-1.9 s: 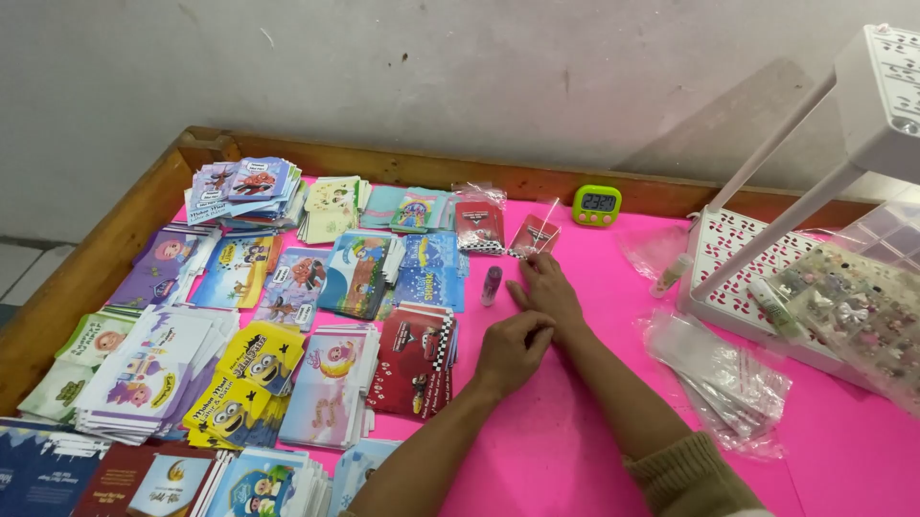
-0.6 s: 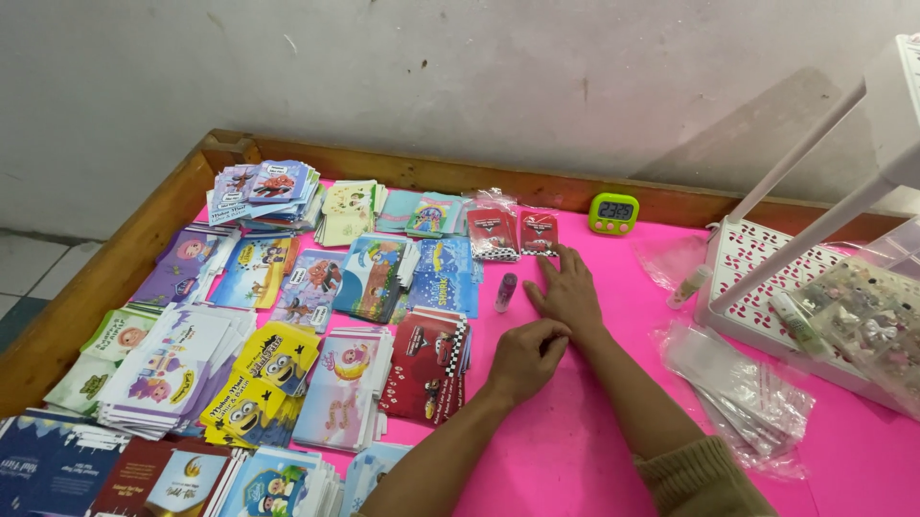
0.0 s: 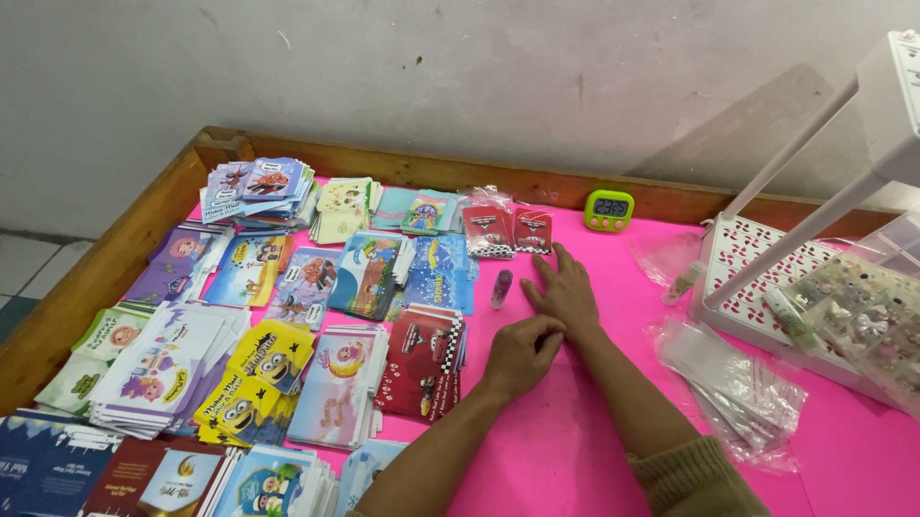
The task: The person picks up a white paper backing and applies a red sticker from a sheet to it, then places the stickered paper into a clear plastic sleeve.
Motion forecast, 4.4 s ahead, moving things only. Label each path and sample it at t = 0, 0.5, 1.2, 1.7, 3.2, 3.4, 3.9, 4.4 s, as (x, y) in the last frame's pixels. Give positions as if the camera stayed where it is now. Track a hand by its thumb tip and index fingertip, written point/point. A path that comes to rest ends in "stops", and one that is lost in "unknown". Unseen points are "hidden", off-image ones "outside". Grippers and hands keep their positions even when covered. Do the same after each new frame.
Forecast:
purple glue stick: (500, 289) (500, 289) (500, 289) (500, 289) (513, 267) stops
left hand: (559, 334)/(564, 329) (565, 340)/(562, 344) (577, 351)/(567, 356) (524, 317)/(518, 329) (537, 305)/(524, 283) (532, 314)/(522, 291) (474, 313)/(479, 319) (475, 313)/(482, 314)
right hand: (523, 282)/(535, 258) (531, 292)/(541, 269) (554, 388)/(561, 355) (551, 395)/(559, 361) stops

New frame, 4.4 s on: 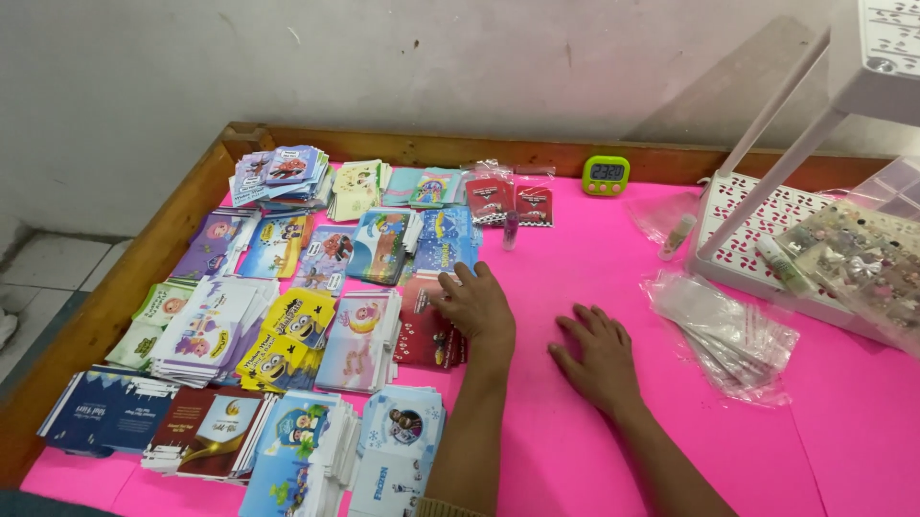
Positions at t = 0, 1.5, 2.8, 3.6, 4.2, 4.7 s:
red envelope blank with white back: (423, 323) (421, 316) (544, 313) (480, 253) (545, 310) (550, 310)
left hand: (473, 275)/(479, 276) (459, 281)/(458, 264) (543, 286)/(548, 270) (466, 243)/(465, 219) (528, 276)/(525, 265) (529, 260)/(502, 243)
right hand: (551, 344)/(557, 322) (551, 344)/(557, 321) (575, 336)/(582, 299) (569, 338)/(573, 305) (568, 333)/(585, 297) (548, 349)/(558, 318)

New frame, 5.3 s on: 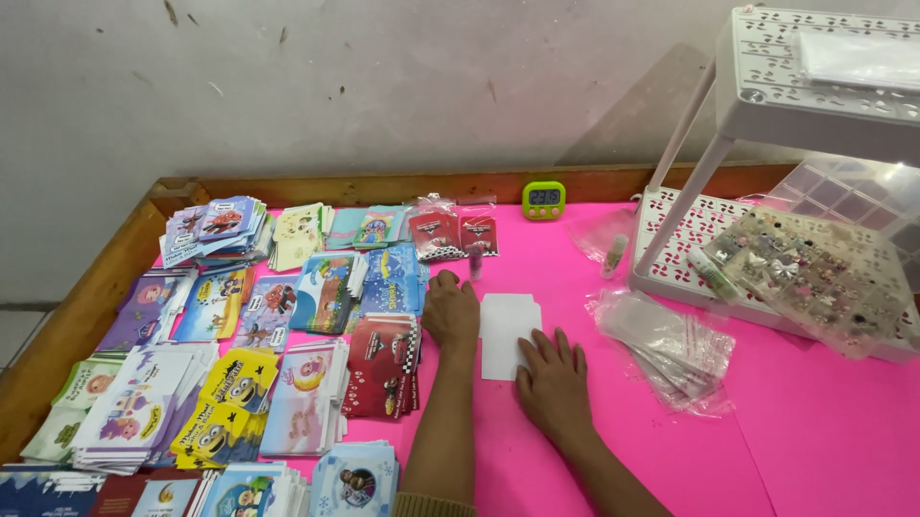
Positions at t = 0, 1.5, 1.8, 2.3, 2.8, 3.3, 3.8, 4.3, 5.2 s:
purple glue stick: (476, 264) (456, 264) (444, 269) (458, 272) (473, 275) (481, 277) (484, 277) (484, 282) (485, 295)
red envelope blank with white back: (507, 335) (502, 342) (498, 347) (516, 340) (524, 328) stops
left hand: (467, 284)/(456, 285) (457, 264)/(453, 260) (436, 258)/(428, 253) (461, 260)/(466, 267) (484, 276)/(485, 276) (492, 280)/(491, 275) (494, 281)/(490, 284) (491, 287)/(488, 290) (490, 301)/(487, 305)
right hand: (524, 368)/(521, 340) (540, 372)/(521, 347) (528, 366)/(522, 357) (518, 367)/(520, 350) (507, 369)/(523, 341) stops

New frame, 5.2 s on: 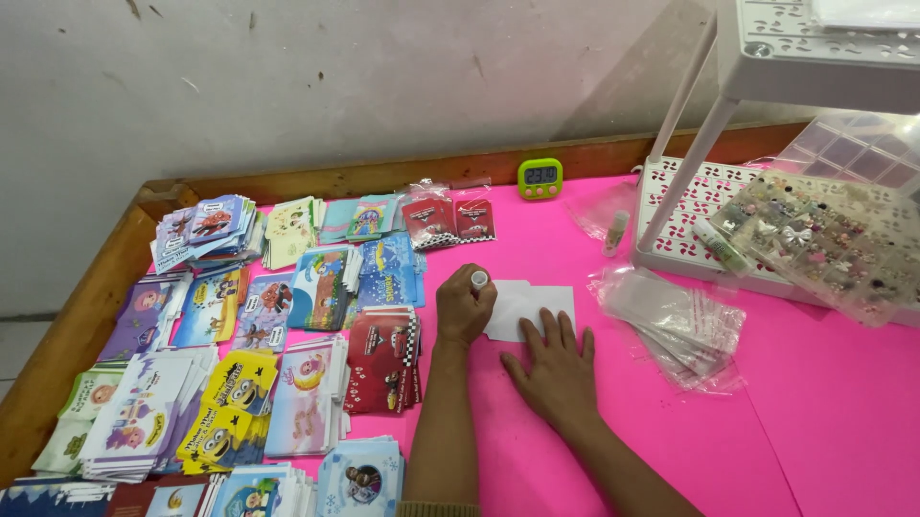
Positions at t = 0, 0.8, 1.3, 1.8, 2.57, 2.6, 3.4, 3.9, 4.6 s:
purple glue stick: (479, 281) (480, 296) (482, 298) (455, 295) (505, 303) (508, 303) (524, 311) (511, 308) (497, 304)
left hand: (486, 286)/(483, 291) (488, 301)/(487, 304) (491, 306)/(489, 309) (455, 283)/(463, 290) (523, 311)/(518, 309) (525, 312)/(519, 310) (534, 333)/(536, 315) (524, 328)/(523, 312) (508, 322)/(509, 312)
right hand: (505, 355)/(523, 321) (505, 353)/(525, 323) (505, 354)/(526, 324) (513, 350)/(522, 328) (549, 346)/(535, 328) (549, 346)/(535, 328) (547, 346)/(534, 329) (551, 345)/(538, 328) (532, 343)/(538, 325)

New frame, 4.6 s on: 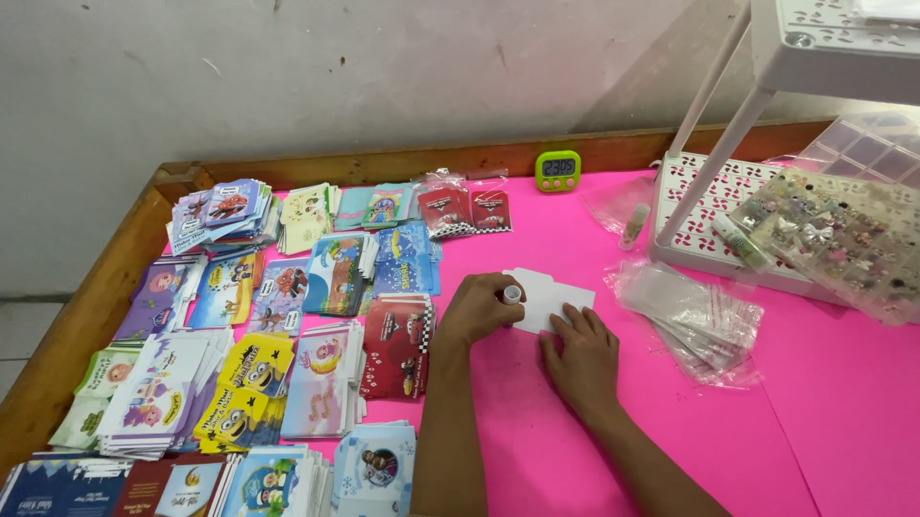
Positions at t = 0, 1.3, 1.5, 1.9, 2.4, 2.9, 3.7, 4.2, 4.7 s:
purple glue stick: (512, 296) (476, 279) (464, 260) (472, 265) stops
left hand: (523, 314)/(523, 304) (485, 294)/(481, 274) (481, 272)/(465, 245) (485, 277)/(471, 250) (484, 293)/(455, 245) (472, 300)/(483, 297) (512, 316)/(501, 315) (509, 322)/(499, 317) (511, 317)/(506, 313)

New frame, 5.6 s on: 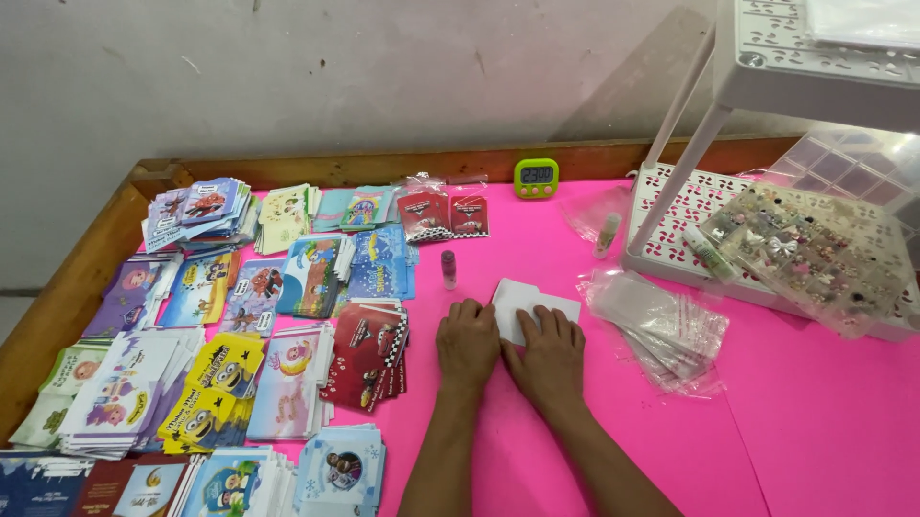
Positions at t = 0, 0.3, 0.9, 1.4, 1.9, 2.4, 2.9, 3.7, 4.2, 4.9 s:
left hand: (486, 318)/(491, 313) (486, 325)/(491, 312) (484, 329)/(491, 327) (495, 334)/(493, 324) (496, 335)/(495, 324) (497, 335)/(491, 328) (486, 325)/(491, 323) (491, 326)/(481, 321) (485, 319)/(475, 315) (478, 311)/(470, 302)
right hand: (505, 340)/(520, 316) (504, 341)/(513, 318) (509, 344)/(504, 326) (513, 340)/(507, 334) (502, 344)/(508, 332) (501, 345)/(509, 330) (502, 349)/(498, 340) (505, 351)/(498, 349) (506, 352)/(499, 350) (524, 347)/(514, 331)

